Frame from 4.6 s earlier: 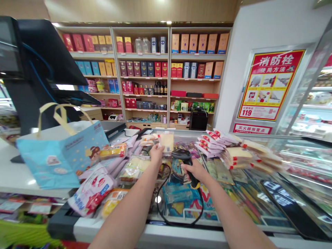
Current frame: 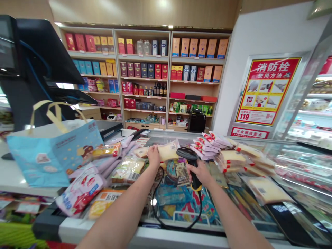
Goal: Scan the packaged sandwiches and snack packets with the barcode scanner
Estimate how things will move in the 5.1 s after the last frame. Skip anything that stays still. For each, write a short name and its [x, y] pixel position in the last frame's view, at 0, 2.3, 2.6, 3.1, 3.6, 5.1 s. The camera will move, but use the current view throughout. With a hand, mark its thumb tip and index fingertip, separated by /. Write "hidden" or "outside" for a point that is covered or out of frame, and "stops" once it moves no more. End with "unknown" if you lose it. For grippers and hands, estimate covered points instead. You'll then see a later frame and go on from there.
black and yellow barcode scanner: [191, 161] [254, 167] [216, 156] [189, 157] [189, 160] [212, 162]
wrapped white bread sandwich: [156, 152] [156, 152] [156, 152] [163, 152] [166, 150] [183, 152]
right hand: [184, 164]/[186, 165] [243, 165]/[244, 170] [208, 155]/[210, 160] [182, 159]/[186, 160] [181, 163]/[185, 163] [204, 161]/[208, 163]

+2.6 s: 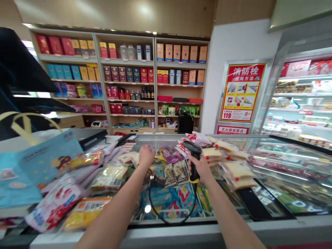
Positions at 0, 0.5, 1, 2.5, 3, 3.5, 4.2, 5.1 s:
black and yellow barcode scanner: [194, 155] [172, 158] [171, 161] [191, 160] [229, 161] [231, 163] [173, 152] [170, 158]
wrapped white bread sandwich: [136, 158] [148, 156] [151, 154] [168, 154] [203, 159] [239, 163] stops
wrapped white bread sandwich: [126, 158] [126, 158] [126, 158] [126, 158] [126, 158] [126, 158] [133, 156] [144, 153]
left hand: [155, 151]/[153, 148] [146, 161]/[141, 154] [147, 150]/[143, 152] [163, 151]/[160, 152] unknown
right hand: [186, 155]/[190, 159] [165, 161]/[169, 161] [163, 164]/[168, 164] [183, 160]/[188, 162] [218, 161]/[221, 163] [222, 162]/[224, 163] [166, 154]/[170, 156] [163, 162]/[167, 162]

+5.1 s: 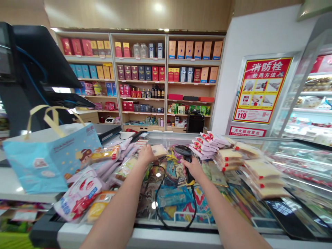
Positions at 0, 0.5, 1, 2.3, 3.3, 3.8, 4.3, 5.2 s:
black and yellow barcode scanner: [186, 157] [181, 162] [181, 162] [264, 159] [189, 156] [191, 158] [190, 158] [186, 162]
wrapped white bread sandwich: [158, 150] [168, 146] [167, 145] [244, 146] [235, 153] stops
wrapped sandwich with orange label: [105, 154] [105, 154] [105, 154] hidden hidden hidden [161, 141] [163, 150]
left hand: [155, 159]/[150, 148] [161, 155]/[162, 143] [161, 154]/[162, 143] [232, 152]/[225, 146] unknown
right hand: [180, 160]/[183, 161] [175, 166]/[178, 165] [174, 166]/[178, 166] [253, 155]/[253, 159] [181, 158]/[186, 160] [183, 160]/[187, 161] [182, 160]/[187, 163] [179, 165]/[184, 169]

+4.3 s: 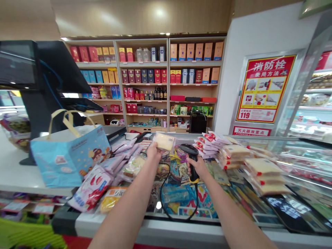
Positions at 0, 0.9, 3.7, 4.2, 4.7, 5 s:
wrapped sandwich with orange label: [164, 142] [167, 149] [236, 146] stops
pink snack packet: [124, 146] [124, 146] hidden [149, 144] [150, 139] [168, 138]
left hand: [157, 144]/[155, 140] [162, 151]/[160, 146] unknown

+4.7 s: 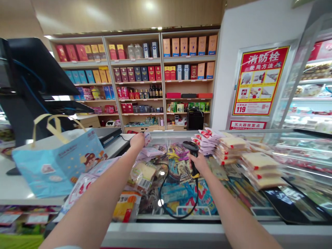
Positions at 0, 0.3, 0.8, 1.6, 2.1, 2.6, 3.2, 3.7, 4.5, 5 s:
black and yellow barcode scanner: [193, 152] [191, 153] [194, 150] [191, 152] [186, 160] [186, 160] [198, 152] [258, 145] [212, 147] [190, 154]
pink snack packet: [146, 138] [163, 136] [178, 161] [172, 150] [161, 146] [161, 146] [175, 143] [224, 131] [230, 135] [230, 135]
left hand: [145, 136]/[144, 138] [154, 139]/[156, 137] [173, 158]/[175, 159] [174, 152]/[170, 149] [159, 144]/[160, 143] [159, 145]/[159, 144] [175, 146]/[172, 142] [225, 130]/[218, 126] [172, 144]/[165, 140] [155, 145]/[148, 142]
right hand: [186, 154]/[190, 155] [184, 155]/[188, 158] [186, 152]/[190, 155] [184, 155]/[187, 156] [180, 164]/[184, 165] [180, 164]/[184, 165] [190, 153]/[194, 156] [247, 144]/[249, 150] [204, 149]/[208, 153] [183, 156]/[187, 158]

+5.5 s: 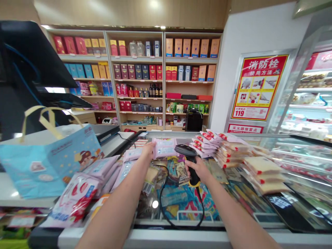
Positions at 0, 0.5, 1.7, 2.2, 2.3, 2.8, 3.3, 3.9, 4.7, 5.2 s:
black and yellow barcode scanner: [190, 157] [184, 163] [212, 150] [270, 153] [271, 155] [231, 156] [187, 154] [187, 157] [184, 161] [184, 161]
pink snack packet: [165, 147] [169, 145] [189, 148] [217, 152] [224, 153] [263, 160] stops
wrapped sandwich with green label: [150, 176] [150, 176] [150, 176] [150, 176] [150, 176] [150, 176] [150, 176] [160, 179] [156, 145] [157, 145]
left hand: [157, 142]/[155, 141] [160, 143]/[159, 143] [176, 140]/[177, 138] unknown
right hand: [184, 161]/[186, 163] [179, 169]/[182, 167] [205, 153]/[207, 156] [257, 154]/[259, 160] [259, 155]/[260, 161] [221, 157]/[224, 161] [180, 157]/[185, 160] [181, 160]/[185, 164] [177, 166]/[182, 167] [178, 166]/[183, 170]

